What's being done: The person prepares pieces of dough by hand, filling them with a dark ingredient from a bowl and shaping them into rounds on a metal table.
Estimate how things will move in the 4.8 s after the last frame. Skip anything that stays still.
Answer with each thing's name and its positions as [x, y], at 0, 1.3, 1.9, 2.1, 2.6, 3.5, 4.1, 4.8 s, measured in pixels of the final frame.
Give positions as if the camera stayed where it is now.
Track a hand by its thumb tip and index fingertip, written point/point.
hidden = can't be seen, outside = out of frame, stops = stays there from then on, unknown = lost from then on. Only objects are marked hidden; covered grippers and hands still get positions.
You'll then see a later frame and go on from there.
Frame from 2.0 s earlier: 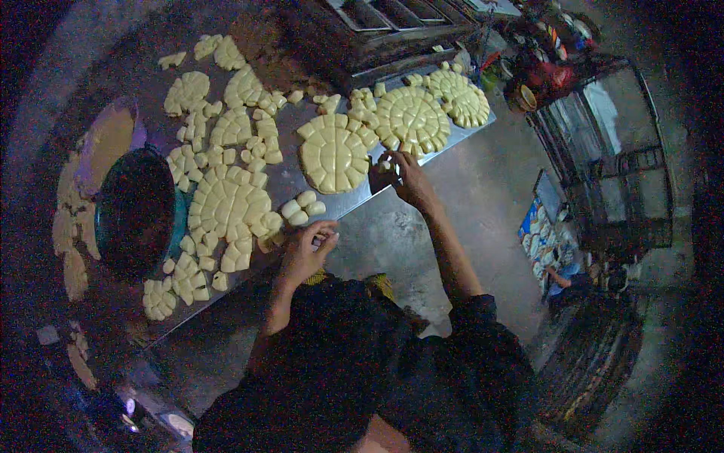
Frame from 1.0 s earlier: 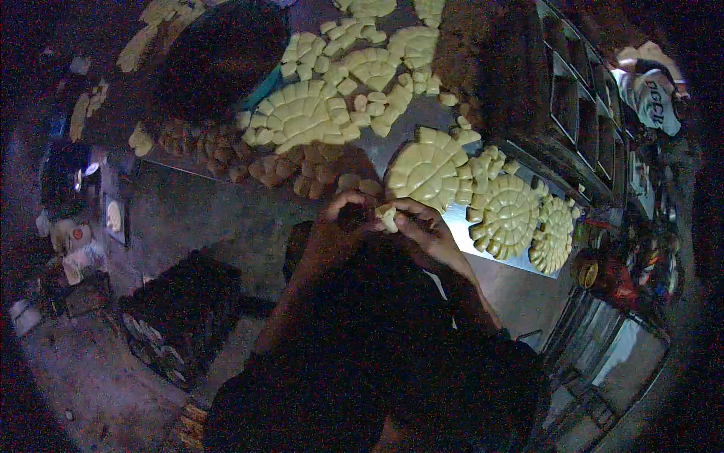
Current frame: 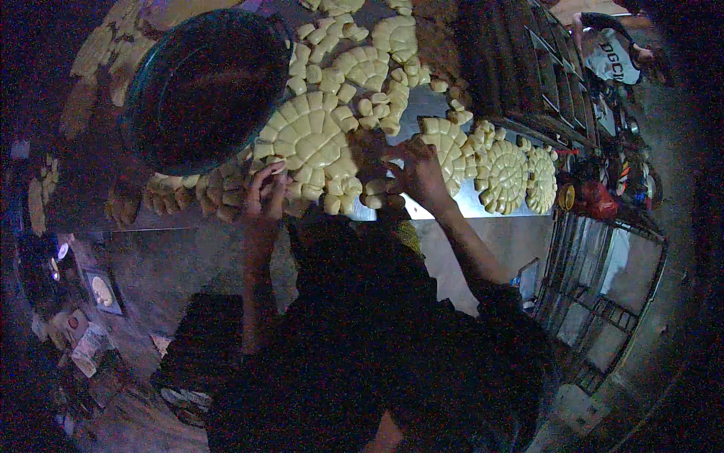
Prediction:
small oval dough bun: [391, 170] hidden hidden [210, 221] [210, 221] hidden hidden hidden
small pale dough piece: hidden [382, 192] [214, 239] [196, 194] [220, 133] [480, 190] [509, 238] [407, 125]
left hand: [282, 179]/[279, 164] [364, 188]/[347, 177] [225, 256]/[207, 218] [176, 209]/[168, 196] [199, 196]/[208, 183] [468, 208]/[470, 175] [496, 224]/[500, 211] [402, 120]/[406, 112]
right hand: [389, 172]/[386, 151] [387, 195]/[370, 160] [218, 227]/[192, 176] [198, 192]/[174, 163] [213, 129]/[215, 124] [487, 210]/[497, 190] [519, 241]/[530, 238] [405, 154]/[421, 107]

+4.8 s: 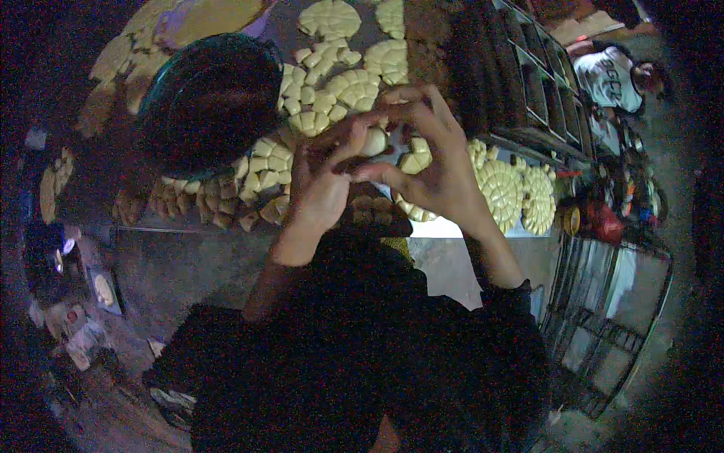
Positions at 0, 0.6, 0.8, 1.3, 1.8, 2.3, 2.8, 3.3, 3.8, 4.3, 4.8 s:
cluster of shaped dough buns: [371, 211] [371, 211] [371, 211] [366, 213] [398, 194] [437, 171] [539, 84] [510, 92] [523, 93] [529, 91] [529, 91]
small pale dough piece: [372, 142] [378, 163] [381, 173] hidden hidden hidden hidden hidden hidden hidden hidden
left hand: [367, 137]/[376, 130] [319, 154]/[322, 147] [304, 171]/[308, 166] [336, 227]/[329, 216] [366, 213]/[357, 195] [379, 127]/[376, 121] [417, 116]/[416, 110] [540, 117]/[535, 99] [548, 129]/[530, 112] [546, 162]/[547, 137] [382, 208]/[381, 196]
right hand: [369, 168]/[380, 123] [381, 166]/[375, 149] [377, 169]/[373, 157] [393, 219]/[386, 202] [369, 212]/[361, 187] [457, 147]/[426, 148] [542, 76]/[527, 74] [506, 78]/[500, 70] [512, 89]/[505, 79] [528, 87]/[521, 72] [392, 160]/[380, 143]

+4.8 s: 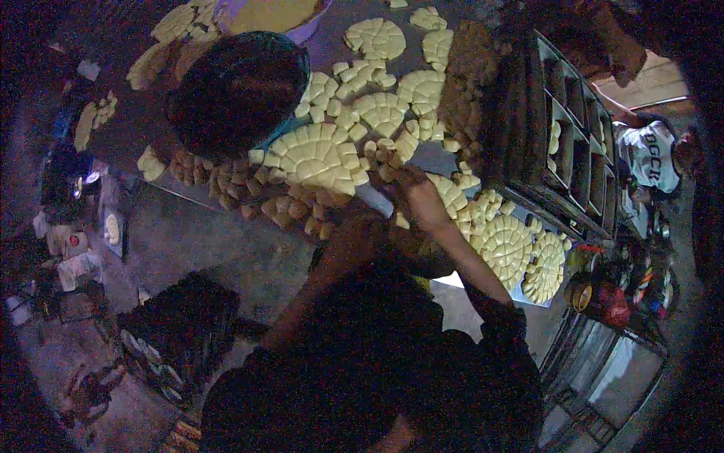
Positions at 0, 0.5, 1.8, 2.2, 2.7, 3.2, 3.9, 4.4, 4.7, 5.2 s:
small pale dough piece: [388, 172] [375, 220] [212, 199] [213, 179] [215, 151] [356, 212] [413, 287] [325, 223] [325, 217] [359, 222]
left hand: [379, 233]/[382, 221] [351, 210]/[352, 200] [223, 196]/[230, 170] [194, 177]/[208, 172] [187, 169]/[222, 159] [346, 234]/[349, 202] [410, 268]/[414, 258] [293, 200]/[325, 178] [323, 201]/[333, 202] [320, 195]/[324, 189]
right hand: [399, 188]/[391, 169] [387, 222]/[379, 212] [191, 197]/[203, 141] [215, 137]/[216, 132] [204, 141]/[211, 113] [375, 241]/[370, 218] [437, 300]/[439, 298] [317, 254]/[314, 204] [301, 229]/[329, 194] [369, 215]/[376, 193]

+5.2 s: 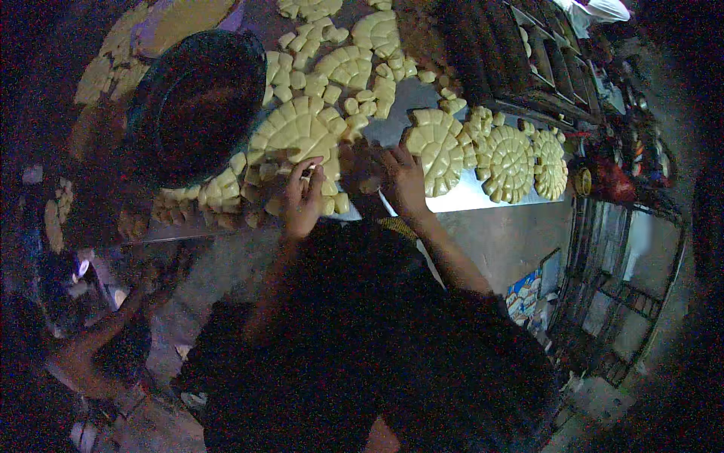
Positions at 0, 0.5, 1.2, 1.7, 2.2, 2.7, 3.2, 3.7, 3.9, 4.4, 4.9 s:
small pale dough piece: hidden [391, 138] [325, 193] [259, 158] [224, 140] [306, 182] [462, 184] [470, 224] [433, 204] [325, 151] [363, 168]
left hand: [322, 171]/[322, 164] [384, 168]/[371, 155] [345, 213]/[315, 197] [211, 212]/[211, 195] [203, 212]/[217, 194] [277, 202]/[294, 170] [456, 191]/[448, 168] [445, 210]/[443, 197] [415, 204]/[414, 187] [322, 133]/[336, 116] [336, 151]/[339, 152]
right hand: [377, 172]/[376, 148] [409, 146]/[397, 131] [313, 233]/[277, 177] [214, 149]/[207, 144] [209, 131]/[221, 133] [325, 169]/[307, 139] [480, 207]/[482, 197] [480, 226]/[481, 221] [435, 210]/[440, 192] [334, 165]/[323, 109] [371, 176]/[369, 151]

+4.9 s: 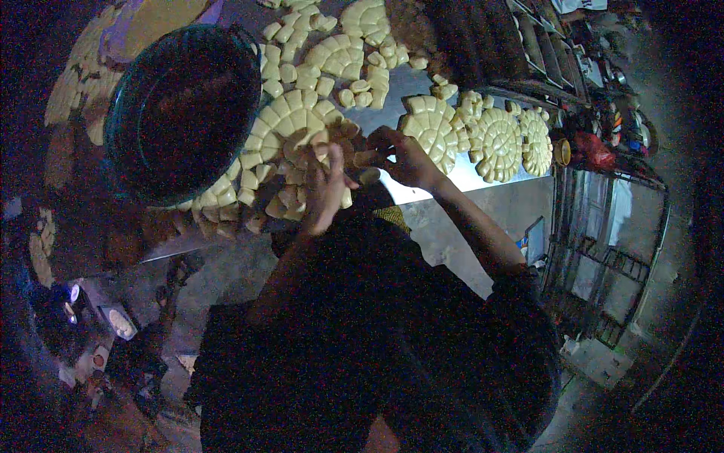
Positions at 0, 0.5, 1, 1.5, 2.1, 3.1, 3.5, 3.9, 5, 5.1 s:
small pale dough piece: hidden [379, 91] [444, 140] hidden hidden [316, 167] [525, 170] [546, 206] [388, 161] [389, 162]
left hand: [335, 144]/[336, 144] [326, 133]/[326, 130] [420, 143]/[406, 131] [491, 220]/[482, 163] [215, 212]/[211, 197] [275, 182]/[294, 145] [486, 172]/[476, 136] [503, 168]/[505, 155] [360, 145]/[352, 131] [340, 142]/[337, 134]
right hand: [371, 166]/[366, 141] [388, 103]/[373, 90] [437, 149]/[423, 137] [418, 174]/[398, 126] [217, 156]/[190, 142] [341, 149]/[314, 111] [510, 180]/[516, 165] [536, 198]/[542, 196] [392, 165]/[392, 147] [396, 163]/[390, 152]

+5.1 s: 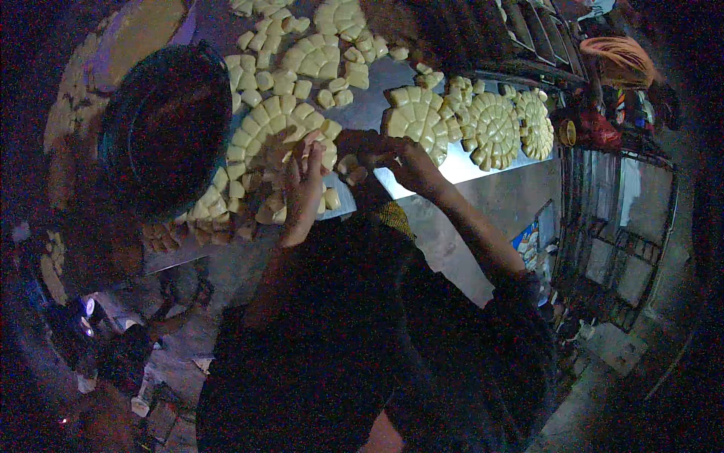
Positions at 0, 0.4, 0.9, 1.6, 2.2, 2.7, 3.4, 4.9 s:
small pale dough piece: hidden [393, 92] [374, 92] [151, 199] [167, 15] [121, 97] [456, 148] hidden
left hand: [321, 147]/[319, 138] [310, 138]/[310, 131] [341, 120]/[333, 102] [200, 166]/[138, 126] [107, 142]/[100, 134] [107, 145]/[138, 102] [455, 174]/[433, 125] [351, 140]/[348, 127]
right hand: [380, 162]/[374, 150] [394, 104]/[389, 92] [389, 78]/[374, 75] [155, 166]/[128, 111] [150, 12]/[160, 16] [100, 78]/[114, 33] [477, 172]/[480, 153] [366, 162]/[359, 128]

